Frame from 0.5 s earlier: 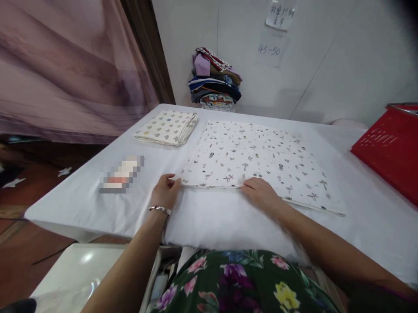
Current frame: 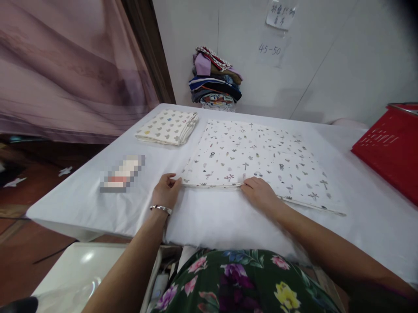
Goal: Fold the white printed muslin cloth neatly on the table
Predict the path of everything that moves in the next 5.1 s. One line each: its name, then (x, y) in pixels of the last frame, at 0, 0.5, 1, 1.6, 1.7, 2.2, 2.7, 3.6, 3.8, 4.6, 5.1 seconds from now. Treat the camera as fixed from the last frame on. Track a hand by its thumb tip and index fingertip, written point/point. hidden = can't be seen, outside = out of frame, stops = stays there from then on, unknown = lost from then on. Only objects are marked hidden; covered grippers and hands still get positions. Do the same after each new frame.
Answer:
right hand: (246, 188)/(244, 191) (246, 189)/(243, 190) (246, 189)/(243, 190) (246, 191)/(243, 193) (246, 191)/(243, 193) (246, 191)/(242, 191) (246, 190)/(243, 192) (245, 192)/(243, 194) (245, 192)/(242, 194) (242, 192)/(238, 191) (240, 194)/(236, 192)

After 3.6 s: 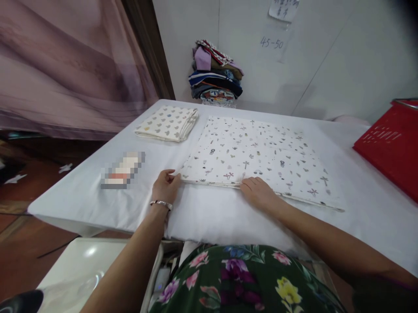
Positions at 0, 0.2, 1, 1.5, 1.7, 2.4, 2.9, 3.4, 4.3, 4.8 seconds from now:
left hand: (180, 174)/(175, 172) (179, 175)/(175, 172) (177, 173)/(174, 171) (178, 176)/(176, 172) (180, 174)/(175, 174) (237, 185)/(236, 183) (239, 186)/(237, 187) stops
right hand: (246, 188)/(243, 190) (246, 188)/(243, 190) (242, 188)/(239, 187) (240, 190)/(236, 188) (238, 189)/(236, 188) (239, 184)/(239, 181) (274, 183)/(268, 183) (282, 186)/(277, 188) (283, 192)/(278, 194) (280, 192)/(277, 193)

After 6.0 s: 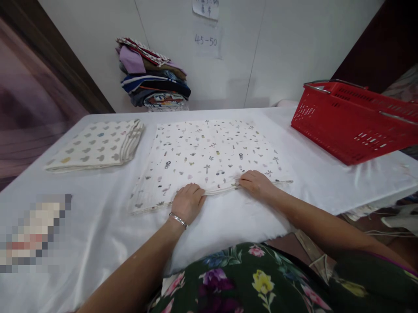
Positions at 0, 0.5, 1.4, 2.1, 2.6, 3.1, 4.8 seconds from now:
white printed muslin cloth: (207, 156) (206, 156) (207, 157) (210, 159) (213, 159) (215, 159) (211, 160)

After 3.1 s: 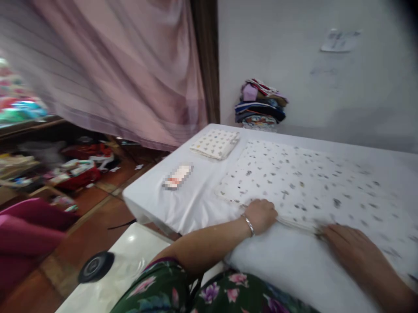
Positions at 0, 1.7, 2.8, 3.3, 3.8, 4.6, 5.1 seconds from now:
white printed muslin cloth: (304, 186) (298, 185) (278, 177) (277, 177) (309, 181) (294, 177) (287, 178)
left hand: (275, 220)/(271, 219) (280, 224)/(273, 219) (281, 226)/(274, 224) (294, 234)/(294, 233) (322, 245)/(316, 236) (328, 234)/(325, 234) (329, 234)/(326, 235)

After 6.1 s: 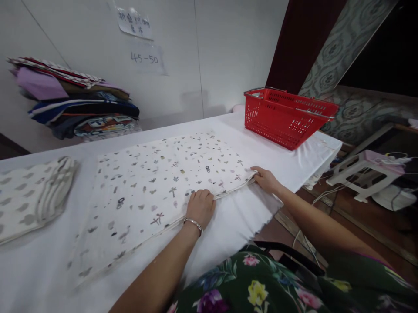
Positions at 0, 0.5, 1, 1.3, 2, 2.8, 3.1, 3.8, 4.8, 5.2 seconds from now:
right hand: (257, 175)/(251, 169) (257, 179)/(255, 170) (260, 177)/(256, 171) (260, 179)/(256, 173) (263, 180)/(259, 181) stops

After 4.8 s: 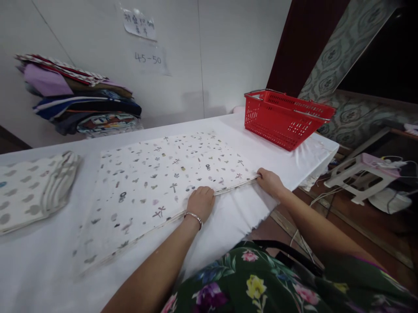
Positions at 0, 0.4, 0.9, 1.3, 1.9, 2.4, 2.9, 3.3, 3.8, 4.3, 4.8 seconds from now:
left hand: (213, 197)/(213, 196) (213, 197)/(213, 196) (213, 197)/(213, 196) (213, 197)/(213, 196) (213, 197)/(213, 197) (212, 197)/(213, 197) (212, 197)/(213, 197) (214, 198)/(214, 197) (213, 199)/(214, 200) (214, 202)/(214, 203) (215, 204)/(213, 205)
right hand: (259, 177)/(257, 176) (258, 180)/(258, 178) (249, 183)/(245, 183) (252, 184)/(247, 185) (246, 187)/(241, 189) (256, 181)/(253, 180) (256, 180)/(254, 174) (261, 178)/(256, 174) (247, 188)/(241, 175) (239, 192)/(235, 177) (235, 176)/(234, 167)

